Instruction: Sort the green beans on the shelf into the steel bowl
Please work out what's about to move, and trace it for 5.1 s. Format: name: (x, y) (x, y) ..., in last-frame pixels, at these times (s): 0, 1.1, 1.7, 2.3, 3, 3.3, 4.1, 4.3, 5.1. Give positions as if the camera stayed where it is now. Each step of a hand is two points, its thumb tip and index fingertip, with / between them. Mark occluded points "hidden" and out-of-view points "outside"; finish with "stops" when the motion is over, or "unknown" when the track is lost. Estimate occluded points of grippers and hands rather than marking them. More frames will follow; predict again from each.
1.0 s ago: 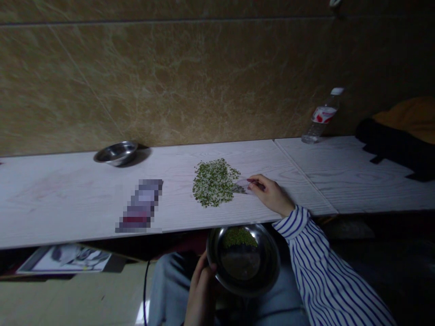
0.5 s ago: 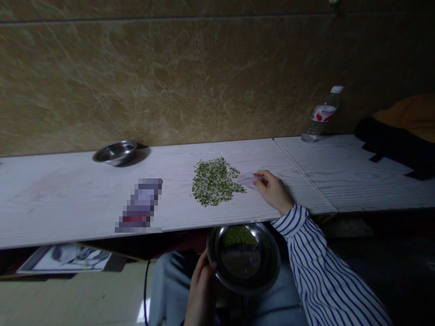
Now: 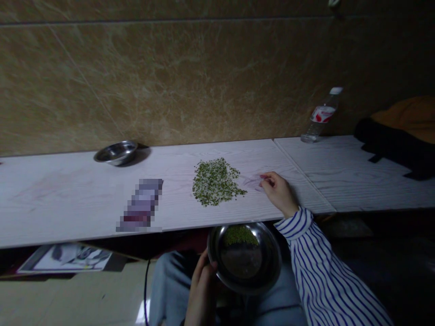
clear plastic protractor: (256, 183) (256, 195) (257, 201) (258, 200) (254, 200) (257, 199) (251, 200) (250, 199) (252, 196)
right hand: (262, 182)/(259, 178) (264, 194)/(261, 190) (265, 199)/(262, 195) (265, 198)/(262, 194) (263, 197)/(259, 193) (265, 198)/(262, 194) (259, 198)/(255, 194) stops

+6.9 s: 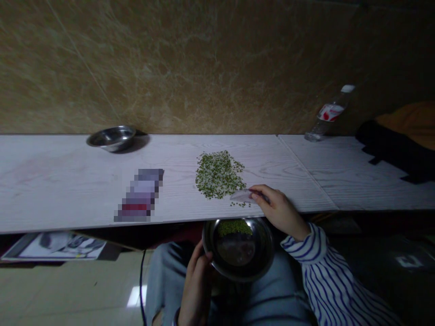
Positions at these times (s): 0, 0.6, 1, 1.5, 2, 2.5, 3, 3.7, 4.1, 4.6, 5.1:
clear plastic protractor: (243, 196) (240, 200) (235, 212) (226, 197) (237, 180) (234, 154) (226, 163) (227, 176) (226, 184) (225, 191) (251, 194)
left hand: (211, 248)/(210, 234) (210, 249)/(211, 233) (209, 249)/(210, 233) (205, 250)/(203, 233) stops
right hand: (254, 195)/(247, 192) (251, 202)/(245, 196) (248, 210)/(241, 205) (237, 197)/(230, 192) (245, 177)/(241, 172) (239, 155)/(236, 152) (232, 165)/(229, 163) (232, 178)/(227, 176) (232, 182)/(226, 181) (236, 187)/(229, 185) (259, 193)/(254, 190)

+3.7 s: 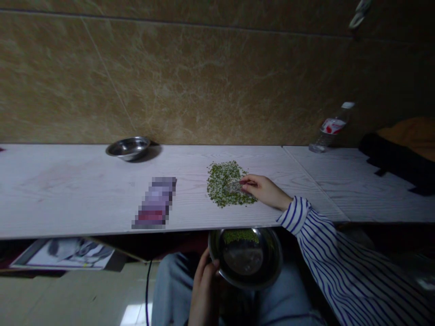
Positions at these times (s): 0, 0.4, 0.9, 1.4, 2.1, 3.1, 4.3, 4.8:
clear plastic protractor: (237, 186) (237, 193) (237, 200) (262, 204) (262, 206) (265, 210) (258, 217) (260, 206)
right hand: (242, 187)/(237, 185) (243, 192)/(237, 190) (247, 196)/(240, 194) (270, 203)/(265, 200) (273, 205)/(267, 202) (276, 209)/(270, 205) (270, 215)/(262, 212) (269, 205)/(263, 200)

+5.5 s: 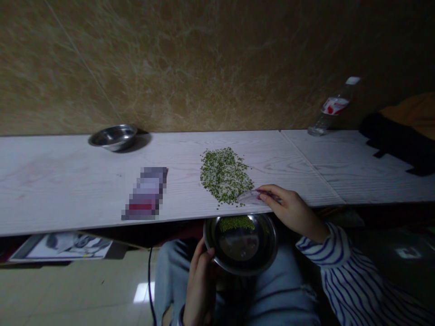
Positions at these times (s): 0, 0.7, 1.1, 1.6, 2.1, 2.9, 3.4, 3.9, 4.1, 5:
steel bowl with green beans: (241, 244) (241, 244) (239, 244) (236, 245) (234, 245) (226, 251) (236, 254) (237, 251) (239, 251) (241, 250)
clear plastic protractor: (250, 197) (248, 198) (242, 200) (244, 197) (236, 197) (230, 211) (243, 201) (236, 183) (240, 179) (243, 192)
left hand: (212, 244)/(212, 230) (213, 244)/(214, 231) (212, 244)/(213, 230) (209, 245)/(209, 229) (205, 246)/(207, 230) (193, 255)/(195, 236) (202, 255)/(204, 236) (204, 250)/(208, 235) (204, 249)/(206, 234) (209, 248)/(209, 230)
right hand: (261, 195)/(254, 192) (259, 196)/(251, 193) (253, 199)/(245, 195) (253, 196)/(246, 192) (247, 195)/(239, 192) (242, 207)/(233, 204) (255, 198)/(247, 195) (246, 179)/(239, 177) (251, 177)/(244, 174) (255, 190)/(246, 188)

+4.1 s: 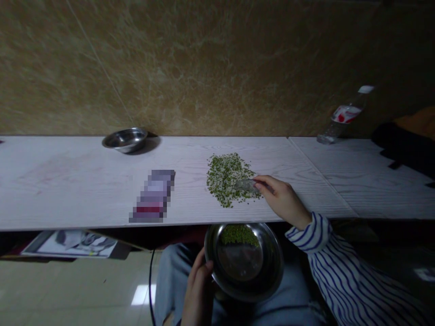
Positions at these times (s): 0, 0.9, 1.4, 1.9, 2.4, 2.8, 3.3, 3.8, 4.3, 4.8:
clear plastic protractor: (247, 186) (249, 200) (253, 202) (264, 198) (248, 204) (251, 204) (247, 206) (257, 206) (256, 211) (255, 213)
left hand: (209, 257)/(210, 240) (213, 255)/(214, 236) (213, 255)/(215, 236) stops
right hand: (258, 184)/(251, 181) (262, 198)/(253, 196) (266, 199)/(257, 197) (274, 200)/(267, 195) (260, 204)/(253, 197) (262, 203)/(256, 197) (259, 206)/(252, 199) (269, 206)/(263, 199) (268, 211)/(261, 205) (267, 214)/(260, 208)

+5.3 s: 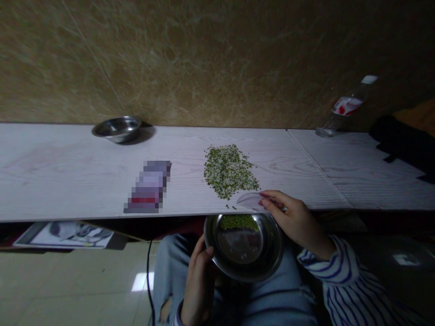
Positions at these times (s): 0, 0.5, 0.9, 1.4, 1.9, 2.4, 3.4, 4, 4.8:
steel bowl with green beans: (243, 246) (240, 247) (238, 247) (240, 246) (236, 249) stops
clear plastic protractor: (251, 200) (241, 199) (243, 193) (241, 197) (235, 209) (232, 198) (236, 187) (236, 191) (238, 195)
left hand: (211, 243)/(212, 225) (208, 243)/(209, 224) (206, 244)/(206, 225) (208, 242)/(209, 224) (204, 247)/(204, 226) stops
right hand: (263, 199)/(256, 194) (252, 200)/(245, 194) (253, 193)/(245, 188) (252, 196)/(245, 191) (247, 205)/(238, 201) (244, 197)/(236, 190) (247, 185)/(239, 182) (248, 190)/(238, 187) (250, 194)/(241, 191)

